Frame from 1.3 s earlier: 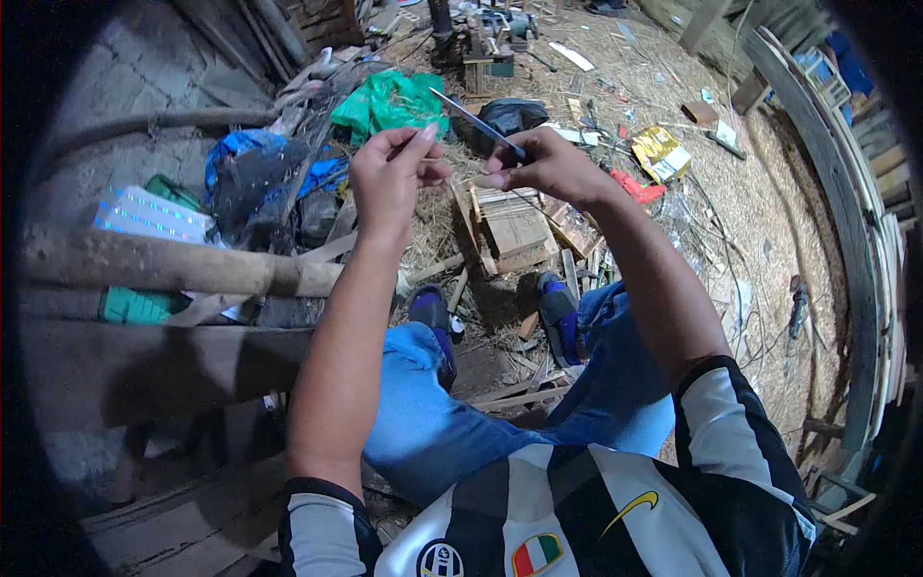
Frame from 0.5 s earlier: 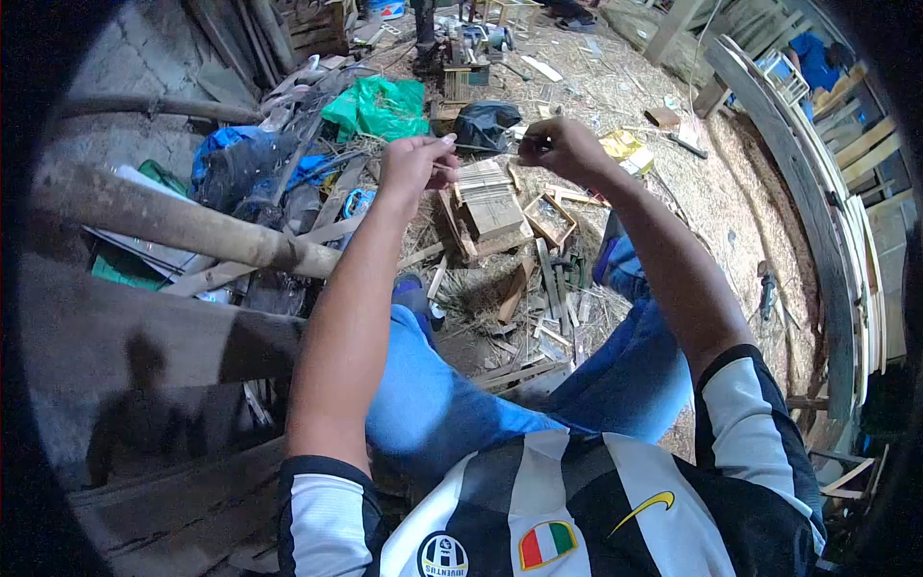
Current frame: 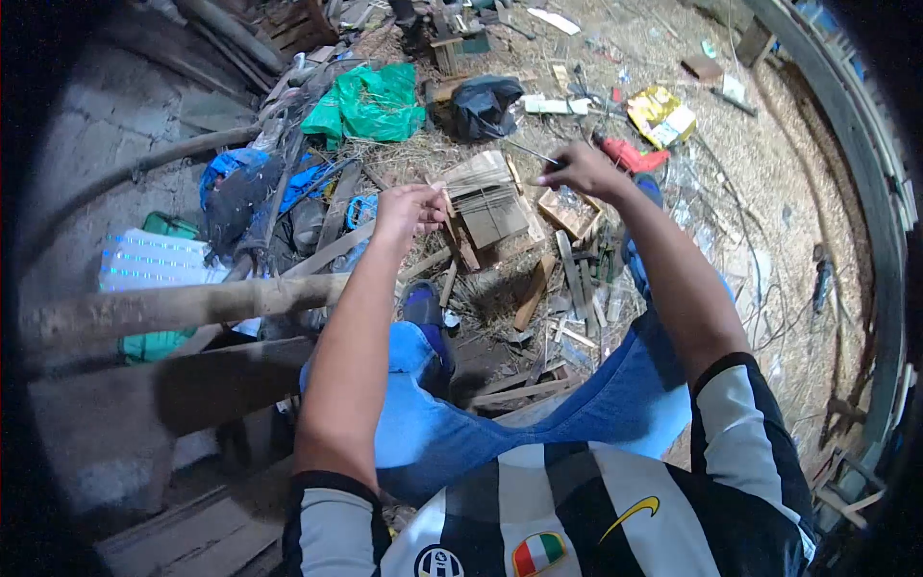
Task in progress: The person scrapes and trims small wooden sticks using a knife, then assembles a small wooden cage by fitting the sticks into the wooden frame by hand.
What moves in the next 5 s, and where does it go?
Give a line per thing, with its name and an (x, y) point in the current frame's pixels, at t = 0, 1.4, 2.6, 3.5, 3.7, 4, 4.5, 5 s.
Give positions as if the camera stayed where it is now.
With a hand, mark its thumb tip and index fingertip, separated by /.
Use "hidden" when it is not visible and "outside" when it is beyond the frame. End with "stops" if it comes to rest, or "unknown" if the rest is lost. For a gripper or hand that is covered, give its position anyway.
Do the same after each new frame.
knife with dark handle: (539, 156) (554, 161) (561, 164) (541, 181) stops
thin wooden stick: (483, 186) (490, 202) stops
left hand: (438, 186)/(437, 193) (444, 210)/(446, 218) (451, 209)/(447, 211) stops
right hand: (538, 185)/(548, 181) (531, 179)/(539, 182) (540, 183)/(547, 183) (527, 196)/(536, 197) stops

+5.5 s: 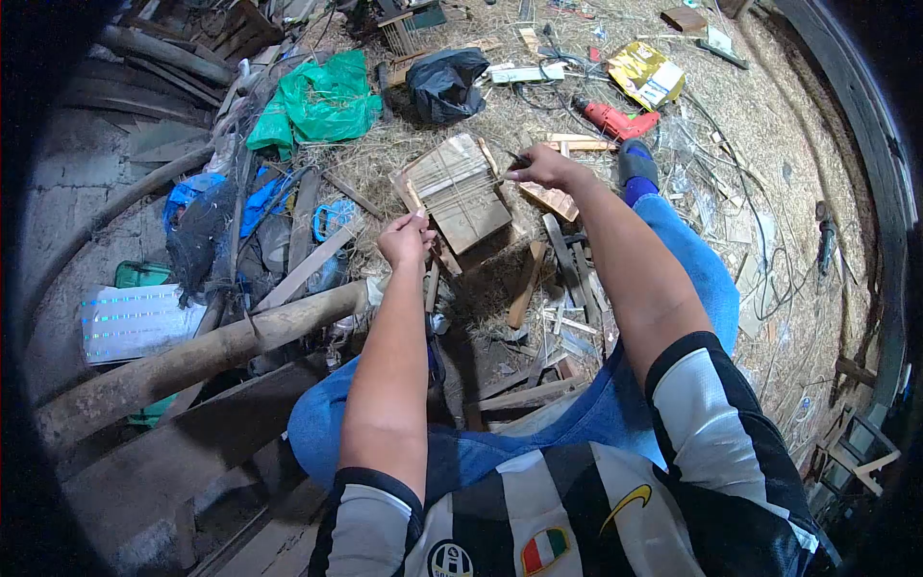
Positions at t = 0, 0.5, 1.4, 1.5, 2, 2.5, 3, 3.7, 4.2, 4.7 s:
knife with dark handle: (516, 157) (515, 158) (457, 147) (451, 144) (434, 176) (427, 179) (426, 175) (423, 185) (429, 160) (446, 156)
thin wooden stick: (464, 195) (464, 194) (454, 191) (451, 196) (442, 232) (431, 223) (432, 217) (443, 222) stops
left hand: (421, 212)/(416, 214) (422, 213)/(417, 214) (447, 195)/(438, 183) (441, 209)/(431, 195) (430, 250)/(432, 234) (420, 234)/(418, 219) (425, 229)/(426, 220) (437, 228)/(436, 222) (441, 232)/(444, 223) (430, 237)/(429, 226)
right hand: (506, 180)/(518, 175) (505, 180)/(513, 172) (476, 189)/(480, 178) (473, 193)/(475, 182) (463, 228)/(460, 211) (452, 217)/(455, 200) (450, 208)/(456, 192) (452, 208)/(470, 205) (445, 219)/(469, 218) (446, 214)/(454, 210)

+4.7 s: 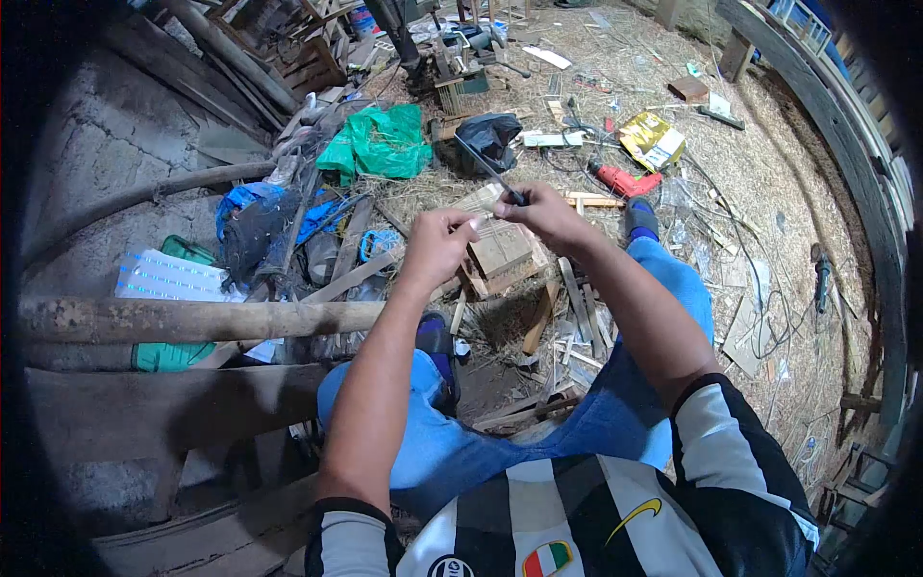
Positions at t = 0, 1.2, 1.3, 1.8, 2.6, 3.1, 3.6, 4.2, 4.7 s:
knife with dark handle: (493, 173) (495, 125) (477, 127) (443, 196) (458, 173) (442, 200) (449, 189) (458, 174) (448, 190)
thin wooden stick: (486, 218) (469, 195) (460, 199) (445, 215) (454, 193) (455, 213) (450, 206) stops
left hand: (477, 226)/(476, 222) (461, 219)/(468, 208) (457, 216)/(464, 202) (442, 216)/(451, 203) (444, 219)/(454, 201) (451, 218)/(459, 192) (440, 220)/(447, 193) (438, 222)/(448, 188) (440, 218)/(452, 183)
right hand: (490, 210)/(495, 211) (501, 137)/(498, 157) (509, 144)/(506, 156) (492, 202)/(493, 183) (497, 181)/(500, 173) (491, 206)/(494, 189) (495, 191)/(498, 181) (501, 179)/(502, 172) (495, 190)/(498, 180)

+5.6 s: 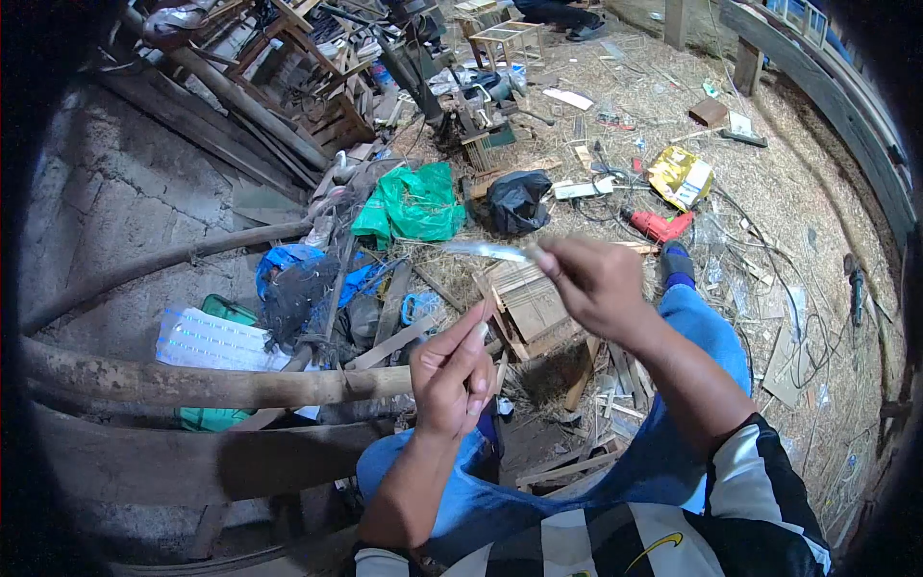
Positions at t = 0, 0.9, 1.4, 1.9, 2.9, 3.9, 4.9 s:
knife with dark handle: (506, 252) (481, 308) (481, 305) (506, 251) (479, 312) (505, 258) (476, 318)
thin wooden stick: (483, 313) (487, 324) (488, 322) (486, 314) (493, 322) (490, 313) (494, 332)
left hand: (470, 339)/(484, 303) (475, 344)/(484, 307) (479, 337)/(481, 302) (479, 338)/(483, 300) (488, 336)/(496, 305) stops
right hand: (542, 259)/(545, 248) (522, 310)/(523, 294) (528, 307)/(526, 291) (541, 269)/(543, 255) (524, 310)/(521, 294) (539, 264)/(541, 256) (513, 320)/(511, 302)

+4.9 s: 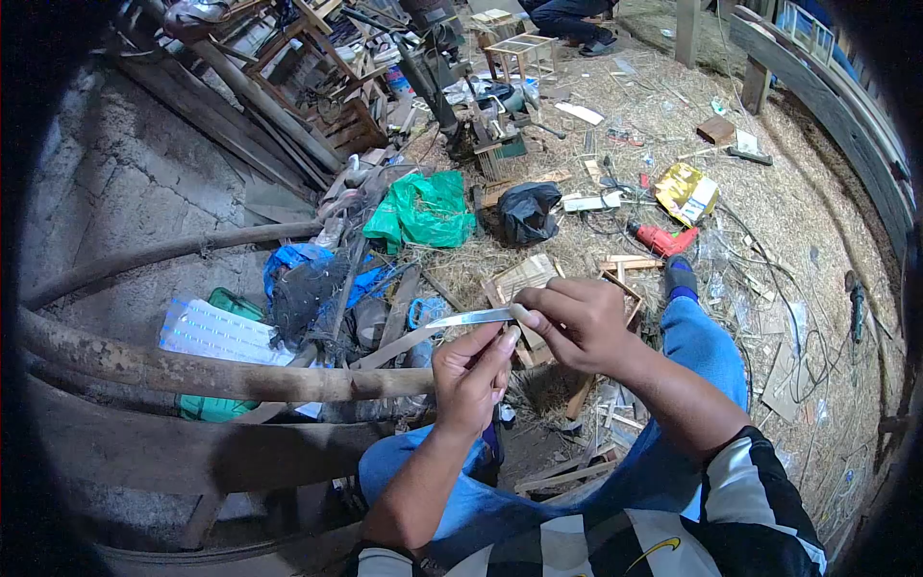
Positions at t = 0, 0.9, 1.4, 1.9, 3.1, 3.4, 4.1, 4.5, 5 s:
knife with dark handle: (492, 314) (492, 308) (492, 308) (526, 239) (488, 326) (494, 311) (520, 263) (522, 260) (528, 255)
right hand: (527, 317)/(526, 300) (529, 309)/(526, 296) (530, 309)/(529, 296) (553, 257)/(553, 259) (533, 325)/(543, 314) (535, 310)/(547, 303) (554, 272)/(564, 272) (550, 276)/(562, 275) (557, 268)/(567, 270)

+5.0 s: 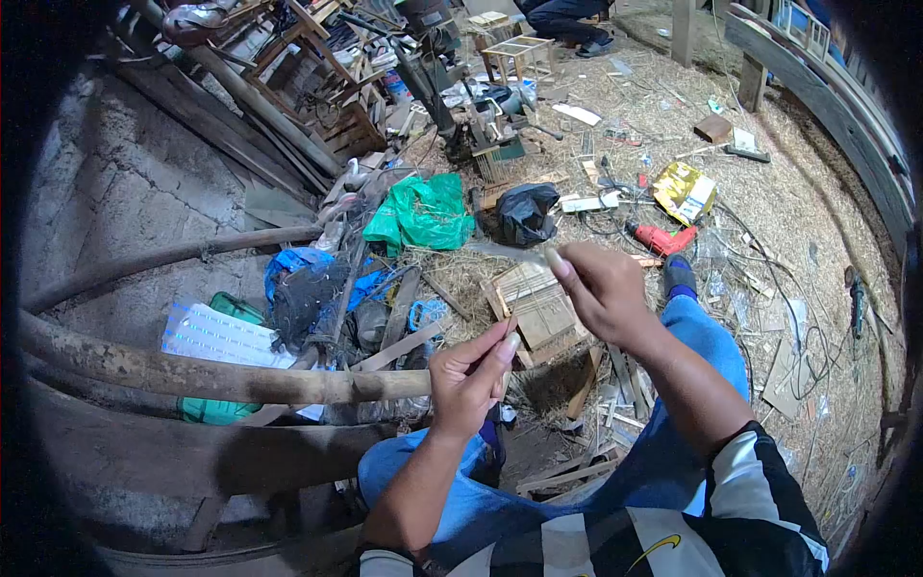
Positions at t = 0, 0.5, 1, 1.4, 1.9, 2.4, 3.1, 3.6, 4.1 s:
knife with dark handle: (524, 255) (529, 240) (491, 318) (521, 284) (489, 322) (516, 263) (493, 311) (534, 252) (585, 201)
thin wooden stick: (511, 326) (504, 325) (506, 330) (503, 316) (504, 335) (504, 319) (504, 326) (526, 326) (536, 294)
left hand: (507, 345)/(507, 319) (499, 343)/(504, 318) (505, 342)/(509, 322) (500, 338)/(511, 324) (503, 340)/(505, 326) (500, 341)/(505, 326) (501, 340)/(500, 325) (521, 349)/(527, 336) (504, 350)/(506, 345)
right hand: (552, 268)/(562, 269) (558, 249)/(568, 260) (527, 321)/(535, 310) (544, 291)/(551, 287) (524, 325)/(535, 316) (541, 280)/(553, 280) (525, 314)/(539, 309) (523, 301)/(526, 303) (560, 240)/(568, 268)

